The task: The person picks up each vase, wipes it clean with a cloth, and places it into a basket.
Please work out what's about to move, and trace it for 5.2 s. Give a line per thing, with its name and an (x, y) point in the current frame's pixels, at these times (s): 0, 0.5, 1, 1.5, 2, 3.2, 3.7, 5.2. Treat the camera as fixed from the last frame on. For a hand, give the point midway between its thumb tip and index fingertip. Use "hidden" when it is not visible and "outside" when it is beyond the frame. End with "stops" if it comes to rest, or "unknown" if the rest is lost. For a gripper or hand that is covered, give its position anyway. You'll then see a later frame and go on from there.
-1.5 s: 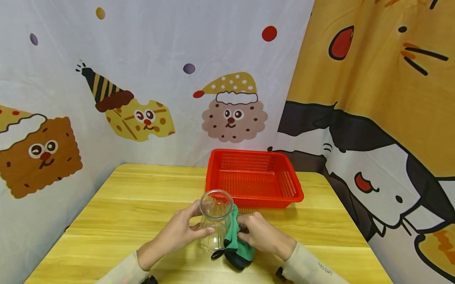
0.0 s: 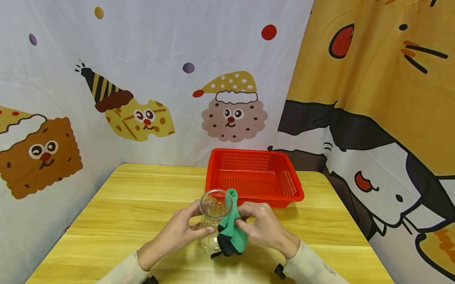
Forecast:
green and black cloth: (232, 225) (232, 223) (232, 223) (232, 224) (233, 228) (237, 236) (238, 239) (234, 228)
right hand: (235, 222) (237, 219) (237, 220) (237, 222) (238, 226) (239, 234) (239, 235) (237, 225)

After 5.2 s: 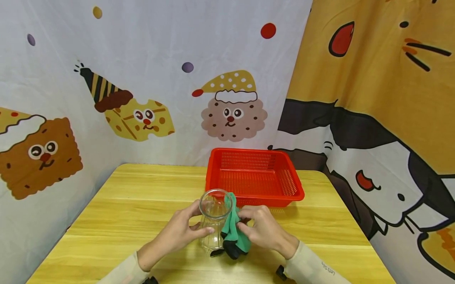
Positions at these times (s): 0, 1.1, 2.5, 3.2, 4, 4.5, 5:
green and black cloth: (234, 228) (233, 221) (243, 220) (232, 221) stops
right hand: (237, 225) (240, 219) (249, 218) (237, 216) (235, 216) (236, 218) (234, 221)

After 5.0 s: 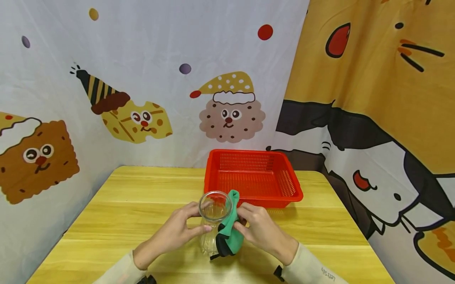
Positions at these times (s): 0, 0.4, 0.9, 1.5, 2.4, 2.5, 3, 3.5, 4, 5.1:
green and black cloth: (230, 226) (231, 228) (232, 231) (234, 236) (236, 240) (237, 241) (237, 241) (237, 241) (236, 239) (233, 234)
right hand: (233, 223) (234, 225) (238, 230) (238, 234) (238, 240) (238, 240) (239, 240) (239, 241) (239, 239) (237, 234)

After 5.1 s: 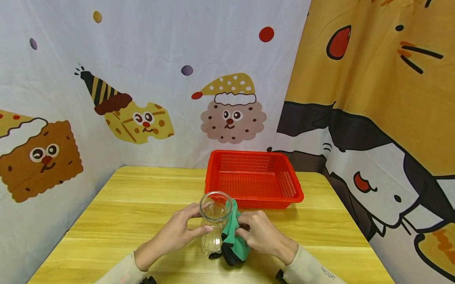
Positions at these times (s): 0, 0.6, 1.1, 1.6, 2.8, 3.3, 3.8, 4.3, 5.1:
right hand: (238, 234) (235, 229) (235, 225) (233, 223) (235, 226) (237, 231) (238, 234) stops

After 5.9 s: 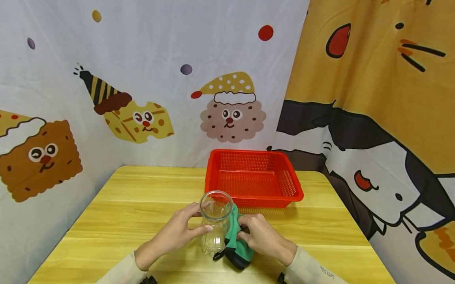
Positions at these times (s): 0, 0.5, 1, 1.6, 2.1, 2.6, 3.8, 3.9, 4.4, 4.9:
green and black cloth: (237, 238) (237, 236) (234, 233) (231, 226) (231, 224) (231, 224) (231, 227) (231, 227) (233, 231) (235, 236)
right hand: (238, 237) (237, 234) (235, 229) (235, 222) (237, 219) (234, 218) (234, 223) (234, 224) (238, 230) (239, 234)

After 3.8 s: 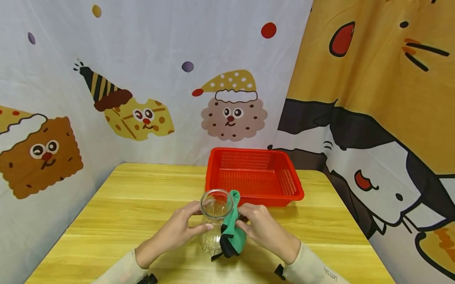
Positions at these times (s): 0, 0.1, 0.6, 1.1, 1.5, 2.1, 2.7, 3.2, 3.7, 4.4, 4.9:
green and black cloth: (232, 226) (232, 226) (233, 230) (236, 235) (237, 237) (238, 238) (238, 238) (238, 238) (237, 237) (234, 231) (232, 226)
right hand: (235, 221) (235, 222) (239, 229) (240, 233) (239, 235) (240, 237) (239, 236) (240, 237) (239, 234) (236, 227) (235, 222)

